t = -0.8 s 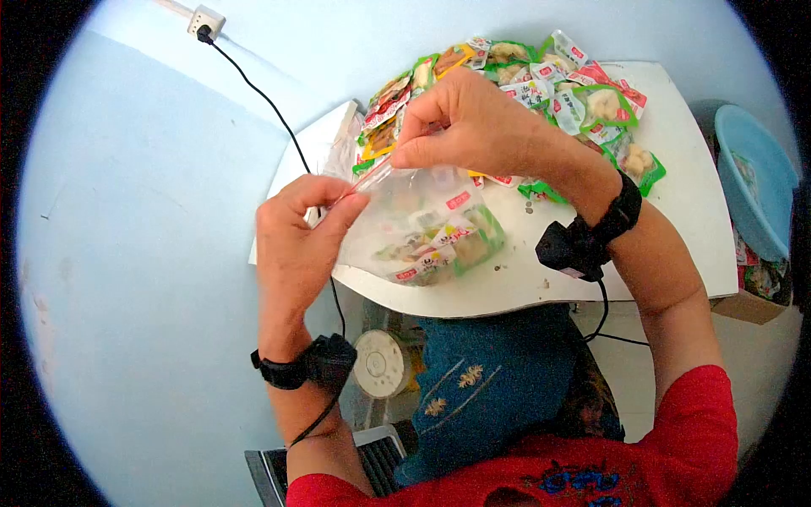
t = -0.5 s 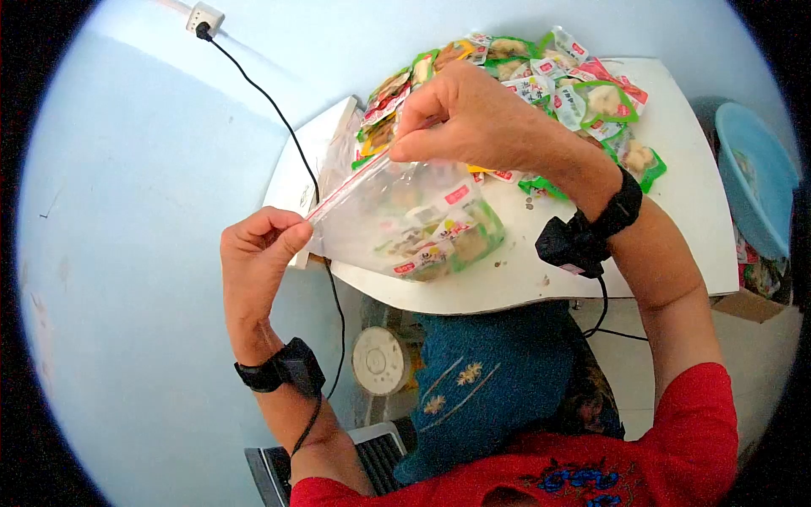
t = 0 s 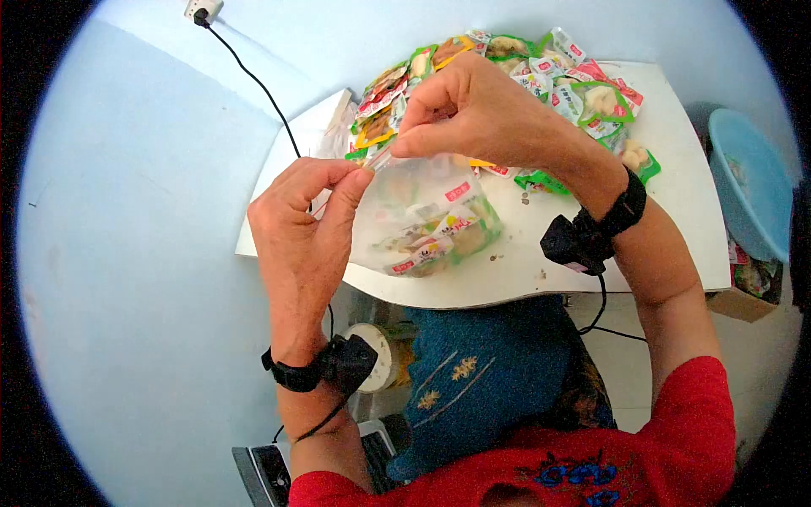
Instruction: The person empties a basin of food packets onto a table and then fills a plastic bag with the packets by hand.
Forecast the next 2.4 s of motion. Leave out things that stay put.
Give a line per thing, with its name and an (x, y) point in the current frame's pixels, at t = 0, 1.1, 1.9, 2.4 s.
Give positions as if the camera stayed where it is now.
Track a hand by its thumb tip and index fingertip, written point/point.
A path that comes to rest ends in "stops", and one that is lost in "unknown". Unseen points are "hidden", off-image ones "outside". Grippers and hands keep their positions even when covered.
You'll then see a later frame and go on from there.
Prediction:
clear zip bag of food packets: (424, 219) (445, 253) (462, 218) (739, 126)
left hand: (358, 174)/(351, 174) (425, 205)/(425, 215) (426, 227)/(434, 227) (440, 234)/(442, 251)
right hand: (402, 153)/(414, 152) (489, 280)/(467, 238) (489, 220)/(484, 198) (761, 136)/(754, 130)

